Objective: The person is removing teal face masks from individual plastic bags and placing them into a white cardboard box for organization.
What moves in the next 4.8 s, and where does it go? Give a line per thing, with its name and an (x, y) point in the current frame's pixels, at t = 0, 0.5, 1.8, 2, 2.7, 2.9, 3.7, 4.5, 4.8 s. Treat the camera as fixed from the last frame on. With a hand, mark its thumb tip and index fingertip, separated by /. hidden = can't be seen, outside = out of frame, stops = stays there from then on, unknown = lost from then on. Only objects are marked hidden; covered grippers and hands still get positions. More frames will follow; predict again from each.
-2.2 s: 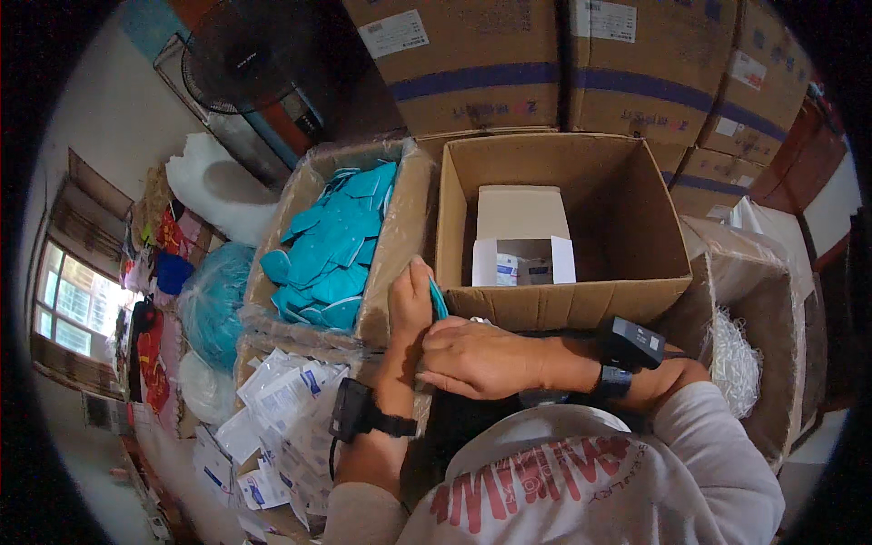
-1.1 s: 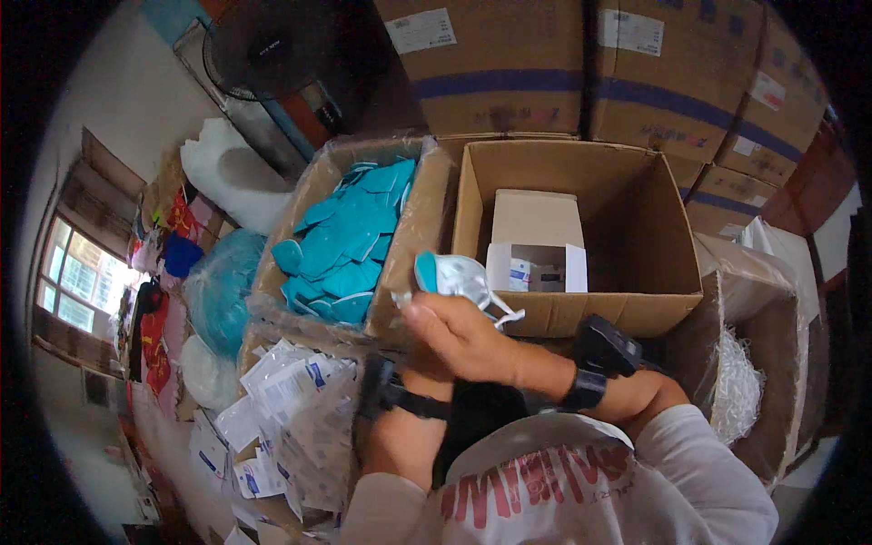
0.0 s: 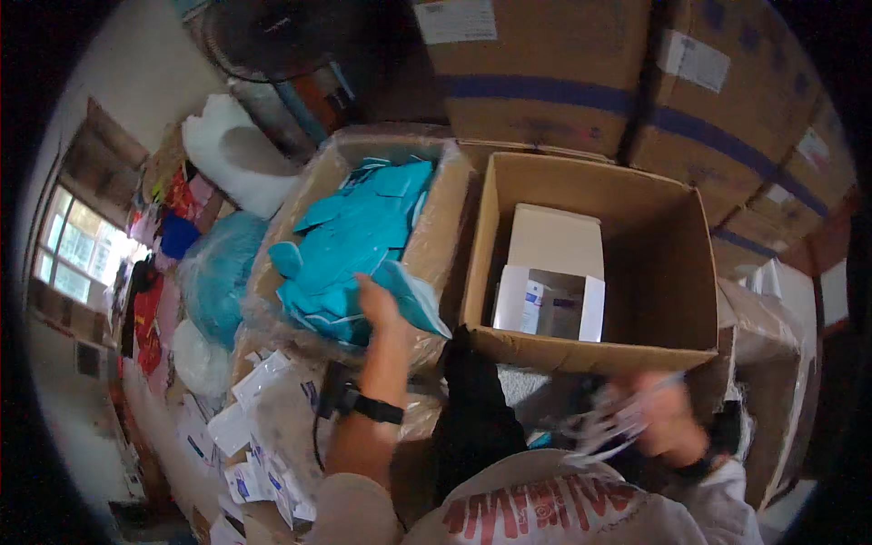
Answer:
teal face mask: (406, 296) (338, 254) stops
printed plastic mask bag: (564, 311) (564, 311) (578, 319) (580, 312) (583, 371) (540, 419) (438, 395) (489, 395) (474, 397)
teal face mask: hidden hidden hidden hidden hidden hidden (445, 346) (502, 381) (492, 377)
left hand: (358, 271)/(382, 273) (289, 219)/(291, 222) (515, 310)/(512, 308) (516, 313)/(511, 309) (576, 337)/(578, 325) (562, 381)/(557, 372) (422, 310)/(425, 313) (453, 342)/(455, 334) (437, 342)/(440, 337)
right hand: (657, 384)/(641, 385) (734, 336)/(733, 335) (572, 317)/(578, 309) (579, 318)/(580, 306) (599, 351)/(599, 332) (583, 391)/(590, 379) (559, 461)/(563, 444) (527, 401)/(531, 373) (516, 399)/(518, 373)

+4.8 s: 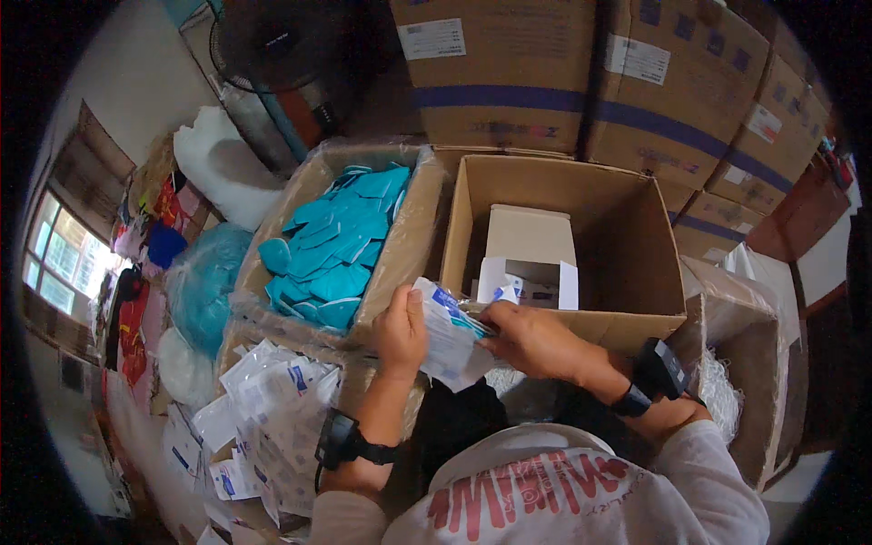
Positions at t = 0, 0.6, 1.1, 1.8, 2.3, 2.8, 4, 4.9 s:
printed plastic mask bag: (451, 338) (445, 372) (396, 370) (293, 415) (282, 396) stops
teal face mask: (466, 324) (474, 359) (474, 261) (540, 230) (487, 270) (526, 283) (509, 298) (496, 350)
white elastic straps: hidden hidden hidden (519, 276) (479, 322) hidden (561, 284) (511, 310)
left hand: (416, 292)/(418, 292) (418, 317)/(422, 315) (338, 337)/(341, 334) (302, 442)/(299, 441) (308, 397)/(314, 388) (499, 314)/(462, 280) (490, 298)/(488, 293) (513, 283)/(499, 279)
right hand: (490, 345)/(489, 320) (490, 381)/(468, 353) (513, 272)/(505, 259) (569, 238)/(549, 244) (528, 268)/(502, 276) (561, 290)/(551, 277) (512, 342)/(504, 346) (512, 333)/(505, 323)

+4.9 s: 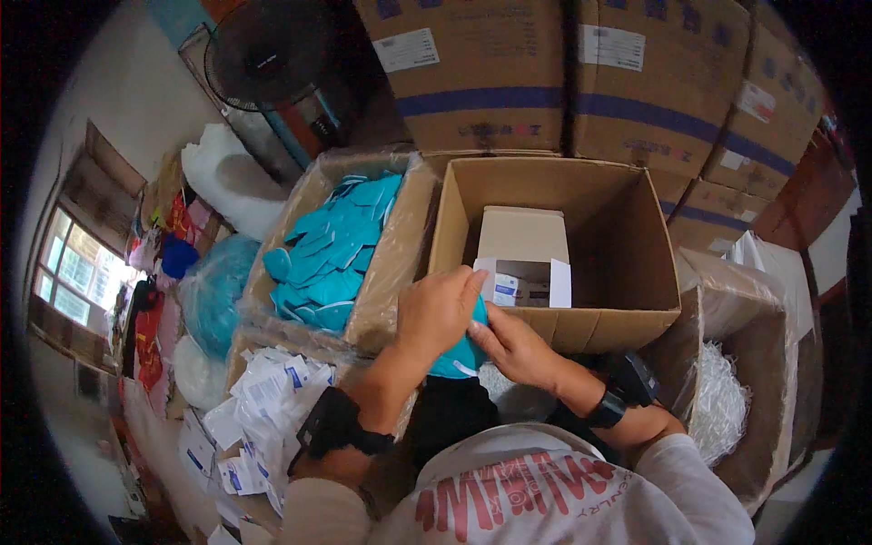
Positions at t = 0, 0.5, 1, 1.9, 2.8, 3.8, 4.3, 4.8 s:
teal face mask: (461, 347) (364, 325) (423, 454) (432, 437) (389, 294) (454, 393) (432, 391) (412, 390)
white elastic straps: (476, 309) (444, 324) (486, 388) hidden (444, 341) (429, 346) (506, 404) (477, 368)
left hand: (476, 282)/(466, 279) (369, 255)/(364, 272) (479, 430)/(485, 421) (484, 453)/(488, 456) (342, 205)/(363, 223) (464, 364)/(462, 353) (476, 426)/(479, 411) (450, 360)/(437, 338)
right hand: (473, 331)/(469, 321) (511, 336)/(507, 354) (496, 349)/(490, 364) (628, 419)/(628, 416) (468, 350)/(458, 385) (467, 371)/(470, 367) (527, 424)/(546, 431) (547, 365)/(540, 375)

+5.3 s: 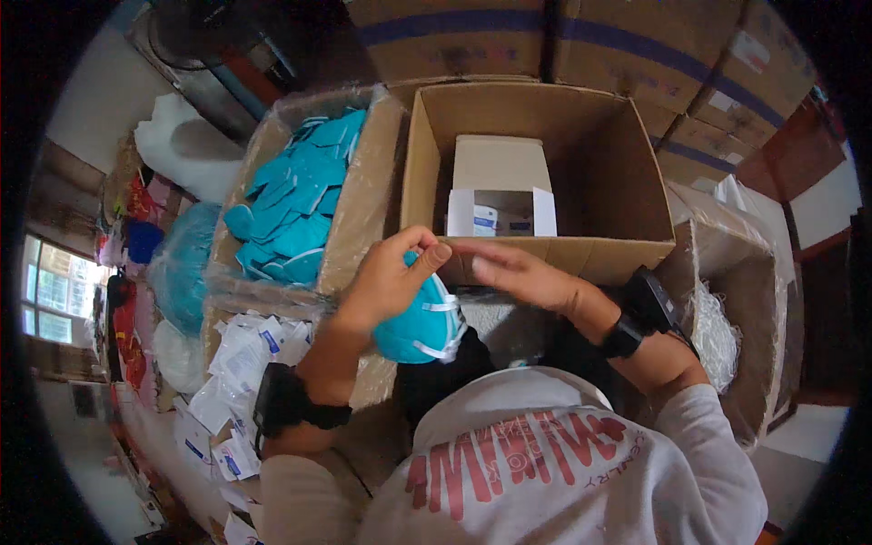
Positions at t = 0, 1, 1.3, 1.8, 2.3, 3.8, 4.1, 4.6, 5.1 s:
teal face mask: (418, 319) (424, 214) (390, 214) (406, 230) (426, 214) (286, 209) stops
white elastic straps: (447, 334) (465, 285) (475, 132) (467, 207) (399, 250) hidden hidden hidden hidden
printed plastic mask bag: (484, 221) (484, 221) (484, 221) (484, 221) (484, 221) (484, 221) (484, 221) (489, 219) (488, 201)
left hand: (448, 252)/(432, 257) (370, 138)/(372, 154) (336, 124)/(368, 150) (359, 157)/(383, 179) (384, 141)/(421, 143) (360, 207)/(348, 193) (422, 221)/(411, 203) (420, 223)/(419, 216) (426, 214)/(423, 210)
right hand: (476, 264)/(454, 251) (414, 321)/(437, 317) (485, 127)/(461, 144) (454, 241)/(469, 232) (417, 281)/(415, 261) (485, 237)/(491, 237) (490, 238)/(492, 224) (486, 235)/(489, 223) (499, 229)/(505, 222)

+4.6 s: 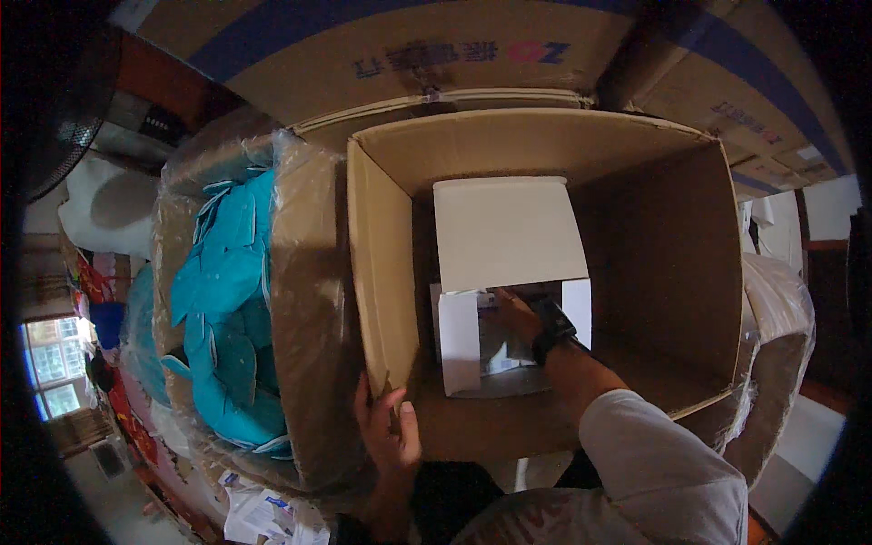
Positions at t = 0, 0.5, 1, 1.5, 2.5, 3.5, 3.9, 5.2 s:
printed plastic mask bag: (499, 341) (502, 347) hidden hidden hidden outside hidden outside
left hand: (404, 407)/(400, 393) (410, 400)/(404, 389) (565, 502)/(550, 464) outside outside outside outside outside
right hand: (488, 312)/(489, 289) (507, 322)/(515, 305) (592, 484)/(623, 449) outside/(575, 543) outside outside outside outside

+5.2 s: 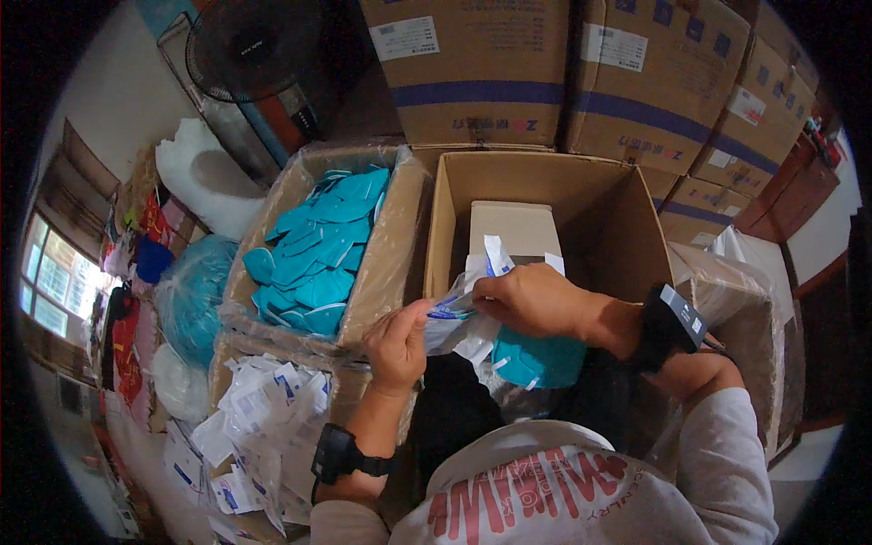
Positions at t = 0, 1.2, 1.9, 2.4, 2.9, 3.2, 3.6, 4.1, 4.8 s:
printed plastic mask bag: (463, 311) (295, 363) (268, 412) (274, 423) stops
teal face mask: (540, 357) (615, 216) (576, 311) (539, 374) (560, 296) (556, 281) (513, 305) (506, 325) (492, 311)
teal face mask: (454, 312) (586, 88) (521, 222) (469, 283) (502, 322) (502, 317) (506, 317) (499, 329) (486, 318)
left hand: (423, 311)/(424, 301) (253, 364)/(257, 360) (276, 445)/(272, 435) (458, 298)/(465, 286) (501, 325)/(499, 318) (498, 311)/(502, 305) (512, 325)/(502, 305) (501, 318)/(490, 310) (508, 238)/(488, 251)
right hand: (487, 307)/(487, 300) (630, 153)/(618, 144) (572, 230)/(566, 237) (557, 280)/(542, 292) (615, 277)/(580, 283) (608, 274)/(570, 275) (558, 294)/(537, 300) (553, 297)/(556, 282) (525, 327)/(514, 324)

